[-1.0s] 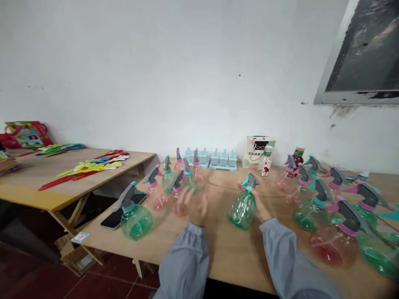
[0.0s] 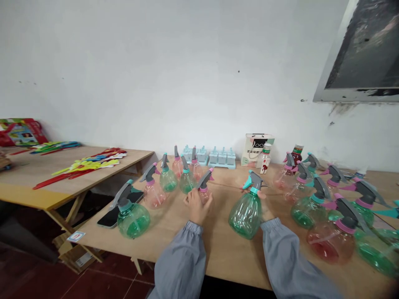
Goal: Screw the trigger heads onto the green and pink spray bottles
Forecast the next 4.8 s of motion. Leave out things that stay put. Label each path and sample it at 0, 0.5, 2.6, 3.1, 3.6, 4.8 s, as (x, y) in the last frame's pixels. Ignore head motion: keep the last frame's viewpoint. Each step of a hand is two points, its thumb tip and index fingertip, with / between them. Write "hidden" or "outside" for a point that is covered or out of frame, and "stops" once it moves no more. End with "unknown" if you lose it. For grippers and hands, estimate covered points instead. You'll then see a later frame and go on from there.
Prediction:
green spray bottle with teal and gray trigger: (247, 211) (248, 197) (258, 171) stops
pink spray bottle with pink and gray trigger: (203, 195) (203, 195) hidden (237, 210) (246, 194) (266, 183)
green spray bottle with teal and gray trigger: (187, 180) (187, 180) (209, 185) (209, 185) (209, 185) (235, 202)
left hand: (208, 194)/(201, 190) (208, 194)/(201, 191) (214, 188)/(203, 178) (214, 188)/(204, 178) (215, 188)/(204, 178) (239, 208)/(233, 190)
right hand: (257, 189)/(243, 185) (254, 186)/(253, 183) unknown

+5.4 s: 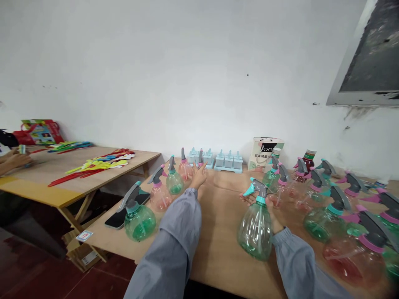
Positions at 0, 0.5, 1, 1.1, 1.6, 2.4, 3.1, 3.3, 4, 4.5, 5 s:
green spray bottle with teal and gray trigger: hidden hidden (259, 227) (259, 226) (266, 210) (288, 214) stops
pink spray bottle with pink and gray trigger: (201, 170) (214, 190) (215, 190) (215, 191) (215, 191) (221, 193) (245, 214) (245, 218) (245, 225) (244, 227) (256, 252)
green spray bottle with teal and gray trigger: (139, 221) (139, 221) (139, 221) (139, 221) (139, 221) (139, 221) (139, 221) (139, 221) (207, 201) stops
left hand: (205, 171)/(205, 163) (220, 196)/(220, 186) (220, 198)/(221, 187) (220, 197)/(221, 187) (220, 197)/(221, 187) (227, 202)/(228, 191) (166, 209)/(143, 205) (143, 207)/(109, 212) (213, 195)/(199, 189) (208, 195)/(199, 192) (209, 197)/(200, 192)

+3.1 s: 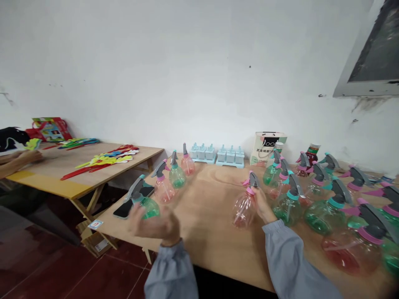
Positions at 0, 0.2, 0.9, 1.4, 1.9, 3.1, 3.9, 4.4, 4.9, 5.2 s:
pink spray bottle with pink and gray trigger: (246, 207) (245, 211) (244, 217) (244, 219) (255, 241) (309, 240) stops
green spray bottle with teal and gray trigger: (145, 208) (145, 208) (209, 194) (207, 195) (208, 195) (208, 206) (210, 214) (220, 208) (233, 189) (247, 174)
left hand: (169, 201)/(147, 197) (148, 199)/(117, 203) (214, 189)/(201, 183) (209, 189)/(201, 187) (211, 191)/(202, 186) (208, 183)/(209, 184) (211, 188)/(213, 188) (225, 192)/(220, 181) (236, 188)/(228, 179) (252, 172)/(245, 163)
right hand: (249, 187)/(247, 183) (251, 186)/(244, 184) (254, 187)/(247, 185) (251, 189)/(244, 189) (259, 206)/(253, 203) (299, 238)/(324, 222) (308, 246)/(320, 244) unknown

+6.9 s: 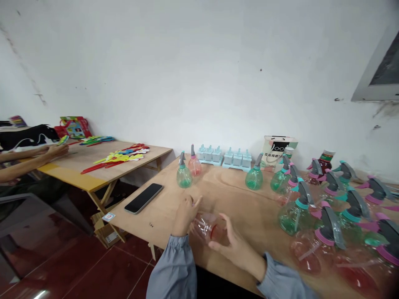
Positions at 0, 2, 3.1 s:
pink spray bottle with pink and gray trigger: (204, 227) (227, 207) (263, 204)
green spray bottle with teal and gray trigger: (183, 175) (183, 175) (195, 191)
right hand: (212, 245)/(219, 216) (220, 222)/(233, 198) (251, 207)/(269, 199)

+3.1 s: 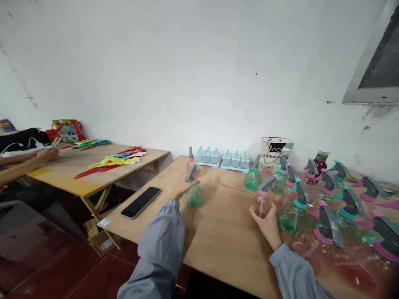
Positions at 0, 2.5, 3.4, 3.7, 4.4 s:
green spray bottle with teal and gray trigger: (194, 194) (243, 229) stops
pink spray bottle with pink and gray trigger: (193, 164) hidden (209, 197) (209, 201) (208, 201)
right hand: (251, 208)/(268, 199) (241, 238)/(254, 206) (241, 234)/(254, 204) stops

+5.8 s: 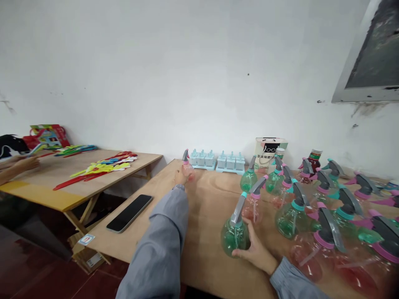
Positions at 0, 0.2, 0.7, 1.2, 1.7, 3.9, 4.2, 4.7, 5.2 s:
green spray bottle with teal and gray trigger: (249, 179) (249, 179) (249, 179) (249, 179) (249, 179) (249, 179) (249, 179) (250, 178) (239, 201)
pink spray bottle with pink and gray trigger: (252, 206) (252, 206) (252, 206) (252, 206) (254, 209) (221, 218) (211, 221) (204, 226) (204, 223)
green spray bottle with teal and gray trigger: (235, 235) (234, 234) (222, 226) (217, 227) (214, 233) (176, 182) stops
right hand: (231, 252)/(235, 219) (229, 253)/(232, 219) (227, 240)/(235, 210) (258, 214)/(268, 204) (251, 210)/(266, 201) (213, 232)/(226, 206) (229, 213)/(235, 198) (240, 181)/(258, 179) (231, 208)/(248, 199)

